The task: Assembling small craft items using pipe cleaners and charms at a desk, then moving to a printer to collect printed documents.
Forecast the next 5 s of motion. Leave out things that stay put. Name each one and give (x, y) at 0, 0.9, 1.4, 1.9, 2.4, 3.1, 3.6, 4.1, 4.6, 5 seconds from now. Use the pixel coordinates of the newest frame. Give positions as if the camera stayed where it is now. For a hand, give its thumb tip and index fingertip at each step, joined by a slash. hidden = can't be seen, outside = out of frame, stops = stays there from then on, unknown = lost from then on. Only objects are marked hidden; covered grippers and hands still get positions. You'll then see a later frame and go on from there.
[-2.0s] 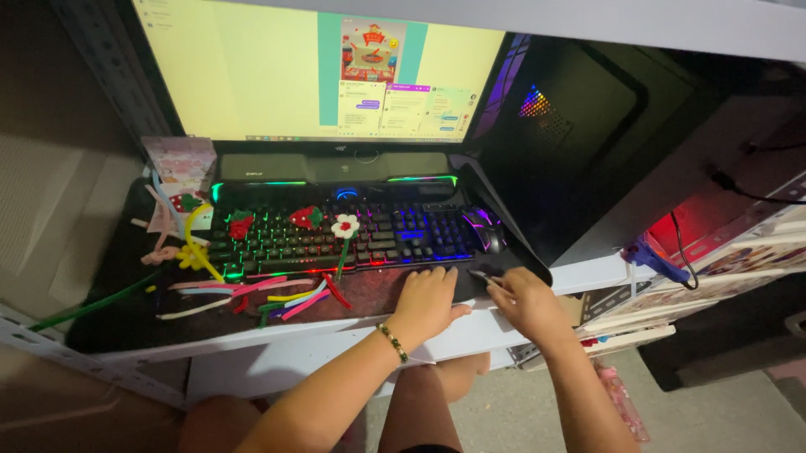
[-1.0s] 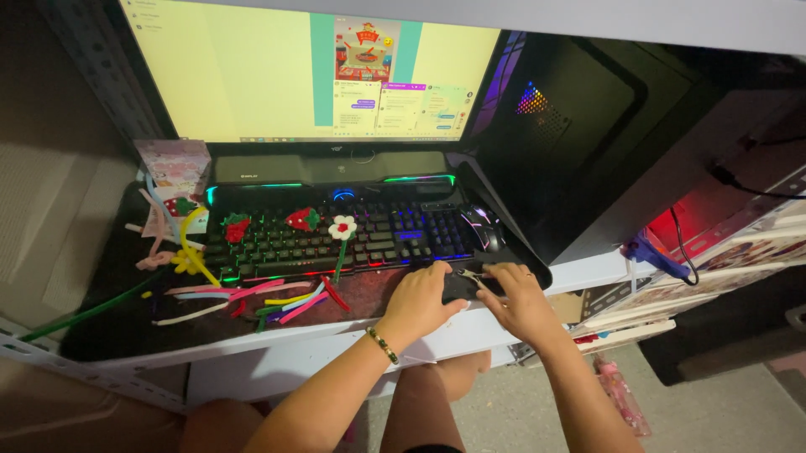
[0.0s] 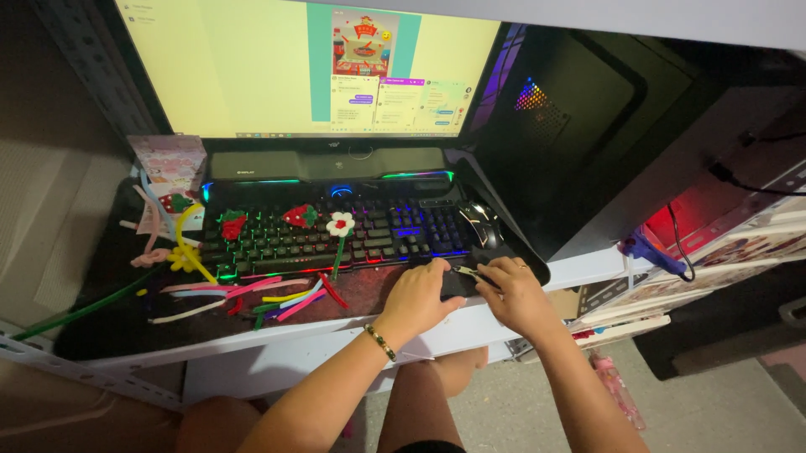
pink-handled cutting pliers: (477, 276) (494, 280) (484, 280) (480, 280) (477, 278) (515, 268) (482, 258) (488, 272) stops
left hand: (457, 303)/(443, 270) (465, 303)/(451, 272) (462, 306)/(448, 281) (462, 306)/(447, 284) (463, 305)/(447, 284) (466, 312)/(465, 297) (229, 344)/(237, 324) (210, 326)/(196, 294) (258, 319)/(251, 288) (247, 301)/(253, 290)
right hand: (477, 286)/(478, 274) (491, 284)/(504, 283) (483, 290)/(499, 296) (478, 296)/(480, 272) (479, 290)/(478, 275) (523, 279)/(525, 281) (488, 266)/(489, 253) (356, 281)/(353, 277) (360, 281)/(356, 279) (359, 290)/(356, 286)

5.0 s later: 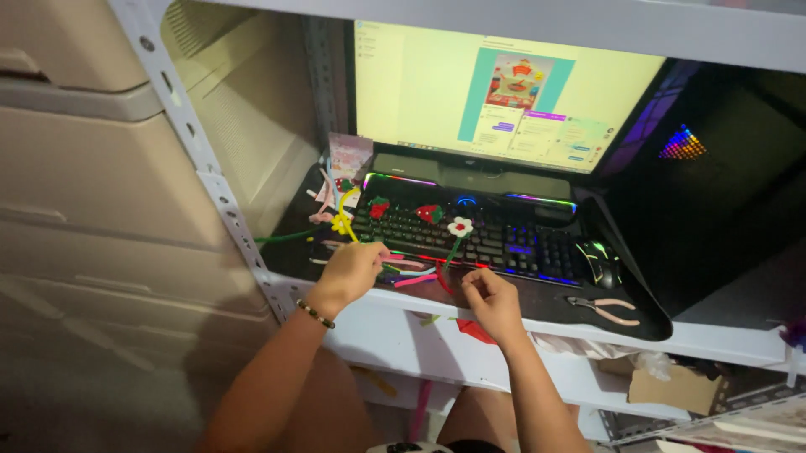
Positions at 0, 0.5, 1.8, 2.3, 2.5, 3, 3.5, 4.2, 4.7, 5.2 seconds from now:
white pipe-cleaner flower with green stem: (461, 228) (461, 228) (444, 287) (434, 281) (431, 282) (434, 291) (434, 295) (440, 307) (444, 314) (449, 309)
left hand: (377, 268)/(383, 262) (364, 273)/(367, 263) (437, 284)/(439, 269) (439, 290)/(438, 260) (435, 285)/(430, 269) (443, 290)/(439, 278) (431, 298)/(441, 277) (449, 305)/(447, 299) (440, 311)/(445, 308) (437, 302)/(447, 290)
right hand: (466, 289)/(464, 284) (445, 282)/(439, 272) (438, 289)/(442, 294) (444, 295)/(442, 291) (447, 297)/(440, 291) (451, 304)/(448, 295) (484, 289)/(466, 294) (467, 320)/(459, 312) (463, 315)/(458, 299) (467, 310)/(462, 299)

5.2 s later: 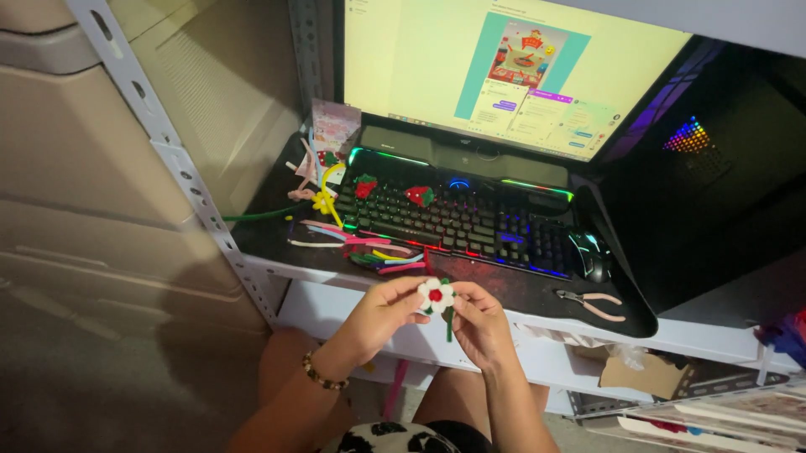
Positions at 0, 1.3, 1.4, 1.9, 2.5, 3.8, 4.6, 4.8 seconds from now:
white pipe-cleaner flower with green stem: (436, 296) (428, 301) (428, 301) (425, 305) (427, 295) (423, 284) (437, 281) (441, 283)
left hand: (427, 295)/(437, 280) (418, 304)/(424, 275) (419, 302)/(425, 276) (423, 306)/(435, 279) (415, 295)/(428, 281) (422, 302)/(420, 270) (426, 305)/(423, 278) (424, 306)/(424, 287)
right hand: (456, 300)/(451, 288) (446, 310)/(439, 299) (441, 315)/(438, 300) (432, 329)/(435, 309) (433, 317)/(450, 280) (430, 318)/(431, 309) (436, 315)/(441, 310) (432, 320)/(436, 310)

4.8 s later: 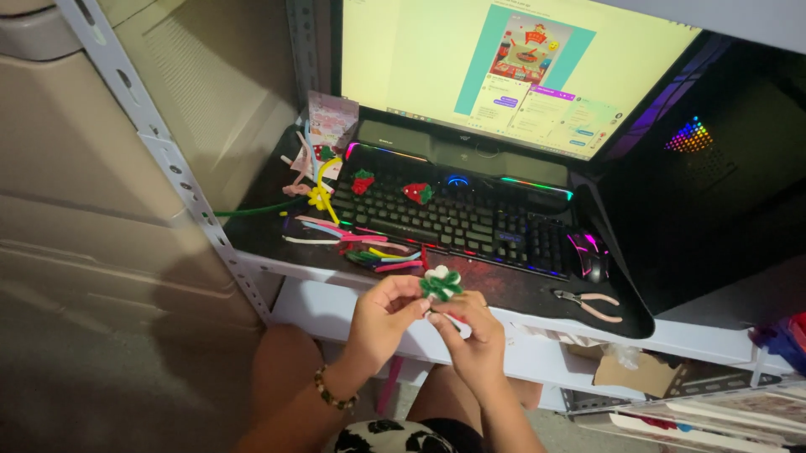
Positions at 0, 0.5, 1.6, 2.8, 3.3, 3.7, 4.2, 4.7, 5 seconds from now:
white pipe-cleaner flower with green stem: (441, 284) (449, 306) (437, 318) (417, 336) (422, 343) (427, 341) (433, 339) (437, 323) (439, 314)
left hand: (422, 308)/(423, 288) (425, 326)/(436, 298) (416, 314)/(426, 303) (421, 318)/(424, 326) (426, 332)/(434, 323) (437, 330)/(440, 320) (437, 328)/(443, 324) (449, 333)/(449, 329) (434, 312)/(435, 304)
right hand: (430, 322)/(434, 312) (449, 313)/(454, 292) (434, 328)/(440, 309) (441, 322)/(426, 310) (443, 334)/(434, 315) (451, 325)/(450, 325) (456, 332)/(442, 313) (466, 327)/(465, 336) (463, 321)/(450, 293)

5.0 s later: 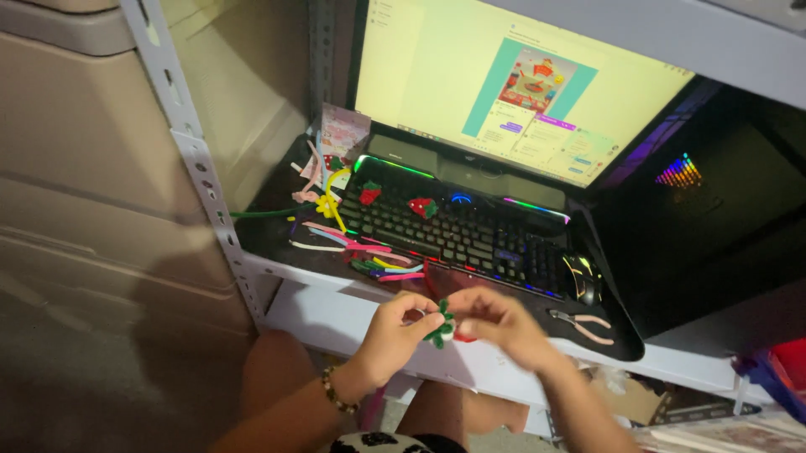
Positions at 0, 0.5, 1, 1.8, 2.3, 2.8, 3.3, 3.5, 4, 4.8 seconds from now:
white pipe-cleaner flower with green stem: (441, 326) (447, 324) (460, 323) (454, 315) (449, 313) (447, 311) (448, 300) (427, 293) (433, 300) (424, 295)
left hand: (436, 323)/(438, 316) (424, 330)/(432, 312) (431, 339)/(445, 316) (438, 347)/(438, 341) (438, 345)/(436, 312) (429, 337)/(428, 327) (435, 323)/(435, 309) (429, 320)/(430, 300) (417, 324)/(424, 280) (419, 312)/(423, 285)
right hand: (464, 333)/(453, 305) (453, 331)/(445, 315) (462, 324)/(457, 303) (453, 321)/(454, 300) (450, 321)/(448, 295) (442, 330)/(444, 312) (449, 315)/(445, 297) (442, 328)/(440, 307) (444, 326)/(435, 322) (433, 324)/(431, 312)

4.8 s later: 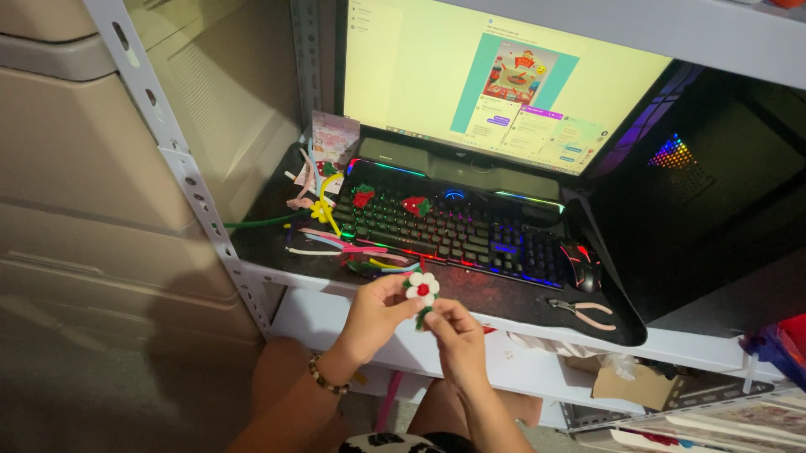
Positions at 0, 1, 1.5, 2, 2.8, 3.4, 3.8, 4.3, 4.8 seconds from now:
white pipe-cleaner flower with green stem: (422, 289) (433, 284) (431, 275) (436, 280) (416, 277) (279, 189) (263, 176) stops
red pipe-cleaner strawberry with white dots: (417, 206) (417, 206) (417, 206) (417, 206) (417, 206) (409, 201) (403, 200) (359, 185) (304, 165)
yellow pipe-cleaner flower: (321, 211) (321, 211) (321, 211) (321, 211) (321, 211) (321, 211) (315, 204) (299, 203) (299, 203)
left hand: (418, 306)/(421, 280) (429, 318)/(429, 289) (422, 290)/(423, 279) (432, 295)/(429, 266) (417, 288)/(418, 272) (287, 194)/(275, 176) (339, 241)/(346, 235) (367, 270)/(366, 243) (386, 278)/(386, 274)
right hand: (433, 318)/(431, 306) (439, 312)/(436, 304) (436, 315)/(434, 298) (439, 307)/(437, 305) (434, 309)/(434, 302) (412, 213)/(420, 190) (411, 206)/(410, 195) (386, 192)/(390, 183) (393, 223)/(392, 206)

